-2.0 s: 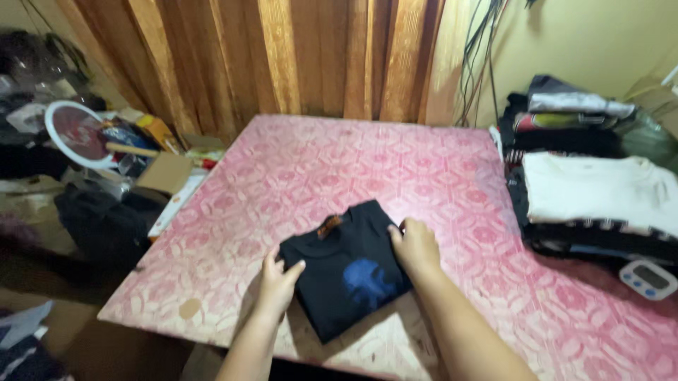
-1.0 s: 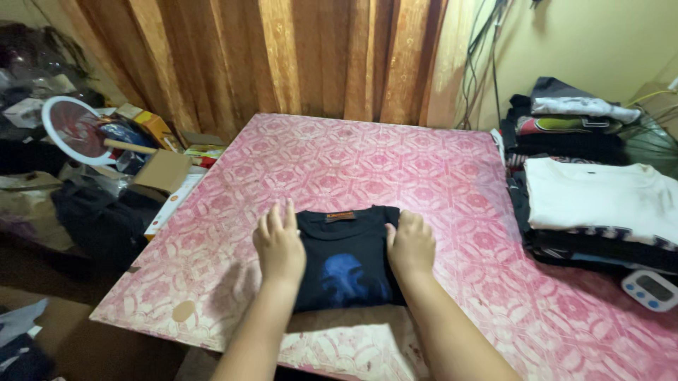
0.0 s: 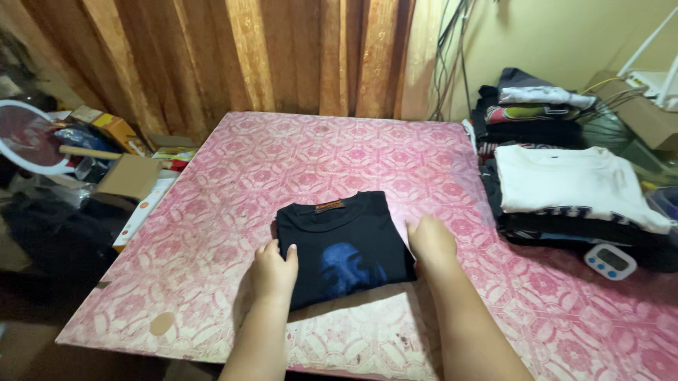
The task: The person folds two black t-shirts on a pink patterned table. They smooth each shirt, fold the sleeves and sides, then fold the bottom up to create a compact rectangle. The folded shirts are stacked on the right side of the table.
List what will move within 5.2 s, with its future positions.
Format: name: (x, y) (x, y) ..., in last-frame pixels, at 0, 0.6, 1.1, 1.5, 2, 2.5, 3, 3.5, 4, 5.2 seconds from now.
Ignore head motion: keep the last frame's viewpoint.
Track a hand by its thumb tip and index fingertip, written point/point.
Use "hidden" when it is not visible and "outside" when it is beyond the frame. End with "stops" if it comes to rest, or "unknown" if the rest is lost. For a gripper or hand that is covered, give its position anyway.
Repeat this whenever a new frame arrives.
black t-shirt with blue print: (342, 249) (355, 243) (353, 220) (358, 221) (521, 125) (570, 171) (590, 174) (592, 165) stops
left hand: (291, 246)/(275, 240) (309, 250)/(296, 246) (324, 254)/(315, 251) (326, 256)/(317, 254) (337, 262)/(331, 260) (334, 257)/(331, 252) (333, 256)/(329, 251) (337, 253)/(334, 247) (304, 308)/(301, 278) outside
right hand: (403, 226)/(419, 226) (423, 209)/(415, 224) (399, 208)/(401, 197) (386, 224)/(397, 202) (549, 138)/(584, 122) (564, 187)/(616, 186) (594, 185)/(637, 190) (458, 194)/(490, 160) (376, 225)/(372, 208) (148, 351)/(116, 335)

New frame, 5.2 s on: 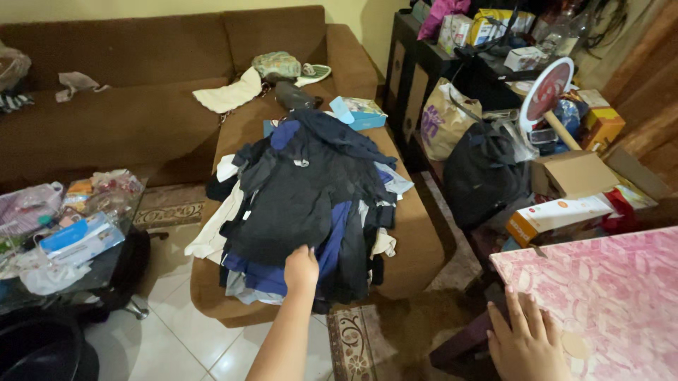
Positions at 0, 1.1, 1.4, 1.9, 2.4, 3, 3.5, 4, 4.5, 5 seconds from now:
black t-shirt with gray print: (291, 206) outside hidden hidden hidden outside hidden outside outside outside
left hand: (313, 247)/(307, 253) outside outside outside outside outside outside outside outside outside
right hand: (491, 332)/(490, 297) outside unknown

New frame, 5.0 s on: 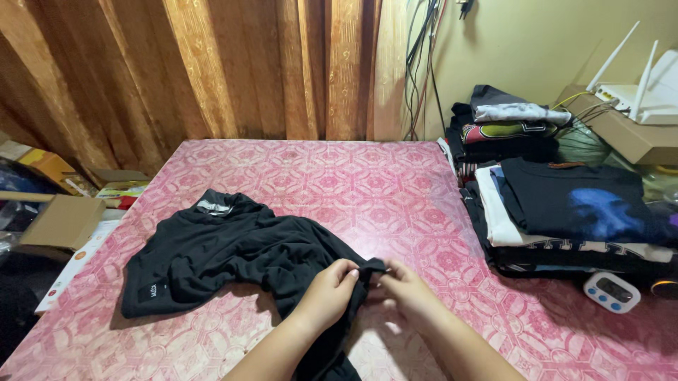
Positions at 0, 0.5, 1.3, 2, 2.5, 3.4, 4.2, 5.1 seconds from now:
black t-shirt with gray print: (249, 259) (246, 263) (259, 260) (299, 291) (330, 306) (325, 302) (344, 304) (356, 311)
left hand: (359, 270)/(359, 270) (372, 291)/(363, 291) (368, 286)/(373, 269) (324, 285)/(329, 265) (322, 261)/(339, 268) (325, 280)/(336, 267) (298, 247)/(304, 241) (279, 247)/(290, 252)
right hand: (376, 274)/(371, 268) (376, 279)/(376, 273) (374, 278)/(375, 278) (389, 285)/(375, 279) (395, 296)/(370, 289) (381, 293)/(369, 289) (426, 287)/(397, 280) (436, 314)/(406, 279)

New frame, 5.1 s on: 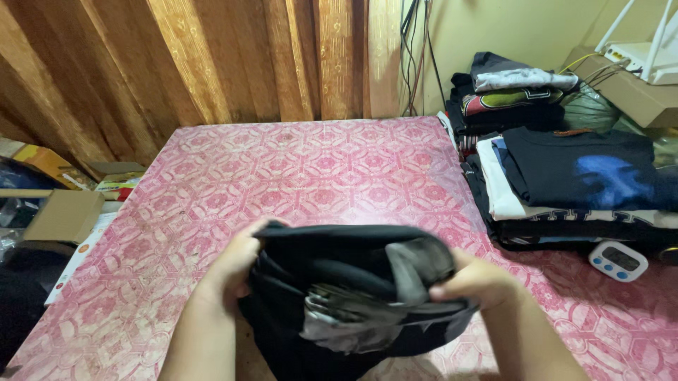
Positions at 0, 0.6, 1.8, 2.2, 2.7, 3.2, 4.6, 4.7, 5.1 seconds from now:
black t-shirt with gray print: (350, 296) (363, 292) (337, 238) (310, 249) (313, 194) (309, 231) (348, 240) (344, 224) (332, 249)
left hand: (277, 232)/(289, 236) (313, 257)/(332, 230) (188, 207)/(213, 201) (221, 213)/(241, 213) (202, 217)/(212, 187) (248, 217)/(193, 193) (256, 241)/(268, 225) (210, 231)/(222, 215) (282, 238)/(290, 221)
right hand: (439, 292)/(408, 258) (419, 233)/(424, 219) (516, 185)/(514, 185) (397, 267)/(397, 243) (442, 213)/(438, 212) (439, 225)/(435, 228) (455, 211)/(459, 212) (480, 200)/(482, 205) (426, 227)/(432, 211)

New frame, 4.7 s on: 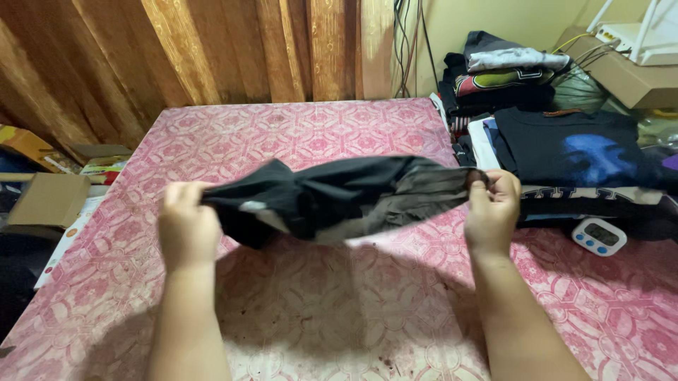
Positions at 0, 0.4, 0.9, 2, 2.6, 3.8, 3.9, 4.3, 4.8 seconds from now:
black t-shirt with gray print: (334, 201) (323, 226) (316, 220) (352, 237) (354, 242) (296, 224) (296, 222) (292, 224) (310, 231)
left hand: (199, 208)/(210, 192) (271, 215)/(279, 198) (353, 265)/(353, 247) (338, 230)/(329, 190) (332, 237)/(340, 218) (350, 245)/(361, 218) (361, 255)/(359, 226) (333, 223)/(343, 221) (303, 219)/(300, 192)
right hand: (469, 176)/(472, 181) (416, 204)/(422, 189) (368, 237)/(367, 230) (380, 233)/(383, 212) (382, 239)/(381, 219) (390, 214)/(389, 209) (389, 214)/(387, 211) (389, 213)/(388, 210) (377, 226)/(378, 230)

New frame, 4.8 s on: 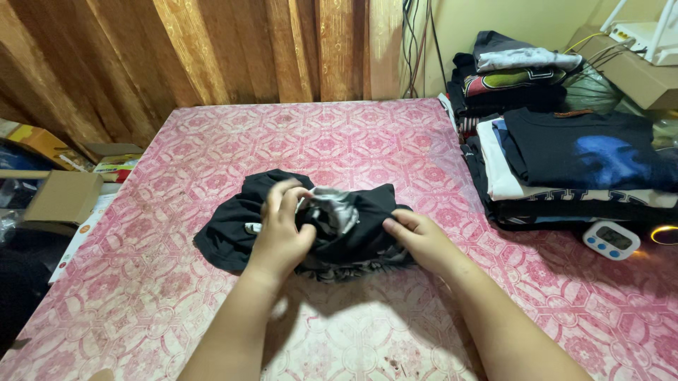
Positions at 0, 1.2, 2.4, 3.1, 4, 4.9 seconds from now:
black t-shirt with gray print: (318, 231) (341, 210) (323, 208) (332, 231) (336, 225) (350, 231)
left hand: (311, 219)/(308, 192) (237, 192)/(230, 188) (219, 191)/(207, 184) (310, 241)/(322, 217) (360, 264)/(355, 224) (353, 257)/(342, 192)
right hand: (384, 227)/(385, 231) (475, 179)/(477, 168) (477, 186)/(508, 138) (455, 202)/(450, 187) (371, 238)/(376, 245) (382, 238)/(381, 202)

